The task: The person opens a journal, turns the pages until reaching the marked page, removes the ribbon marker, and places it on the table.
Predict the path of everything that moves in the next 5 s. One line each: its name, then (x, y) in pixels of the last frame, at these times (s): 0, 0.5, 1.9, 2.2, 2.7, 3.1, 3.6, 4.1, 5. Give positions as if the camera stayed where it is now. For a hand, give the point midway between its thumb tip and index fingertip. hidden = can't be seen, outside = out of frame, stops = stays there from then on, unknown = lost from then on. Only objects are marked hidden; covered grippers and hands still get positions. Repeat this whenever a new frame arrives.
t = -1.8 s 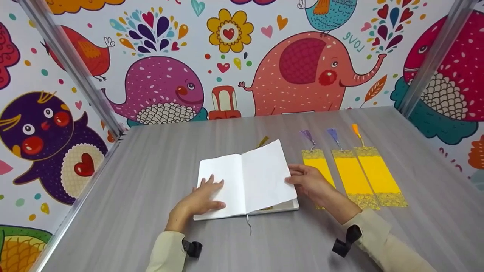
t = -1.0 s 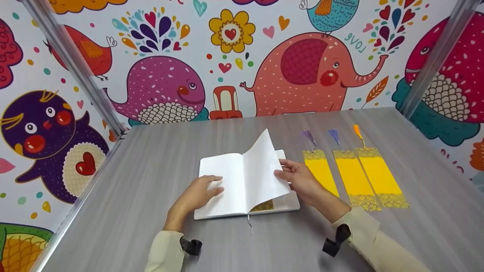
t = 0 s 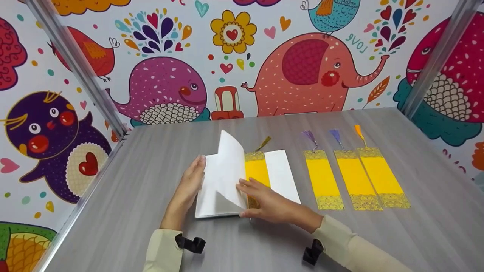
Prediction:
left hand: (202, 160) (210, 170) (227, 194) stops
right hand: (238, 203) (238, 211) (241, 213) (241, 201) (255, 173) (261, 167) (258, 177) (260, 179) (261, 182)

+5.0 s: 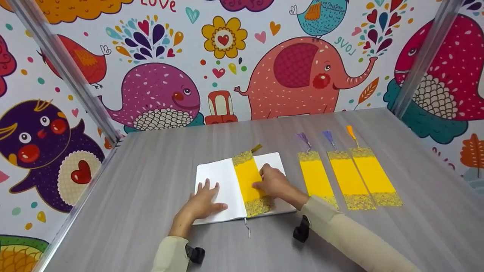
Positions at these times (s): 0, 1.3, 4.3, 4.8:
yellow bookmark with olive tassel: (252, 184) (293, 151) hidden hidden
right hand: (256, 185) (302, 151) unknown

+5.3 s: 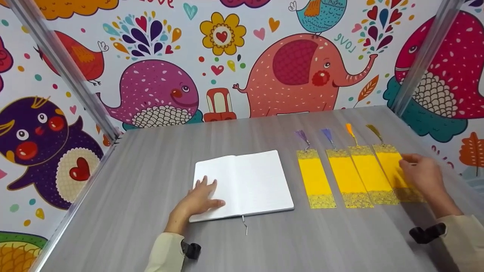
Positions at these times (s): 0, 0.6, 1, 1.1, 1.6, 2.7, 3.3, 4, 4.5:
green journal with white pages: (239, 185) (239, 184) (239, 184) (239, 184) (240, 184) (241, 183) (257, 182) (262, 177) hidden
left hand: (219, 195) (205, 184) (193, 182) (191, 183) (188, 183) (210, 164) (233, 161) (268, 181) unknown
right hand: (398, 162) (348, 157) (316, 166) (308, 170) (287, 184) (286, 192) (289, 175) (288, 177) unknown

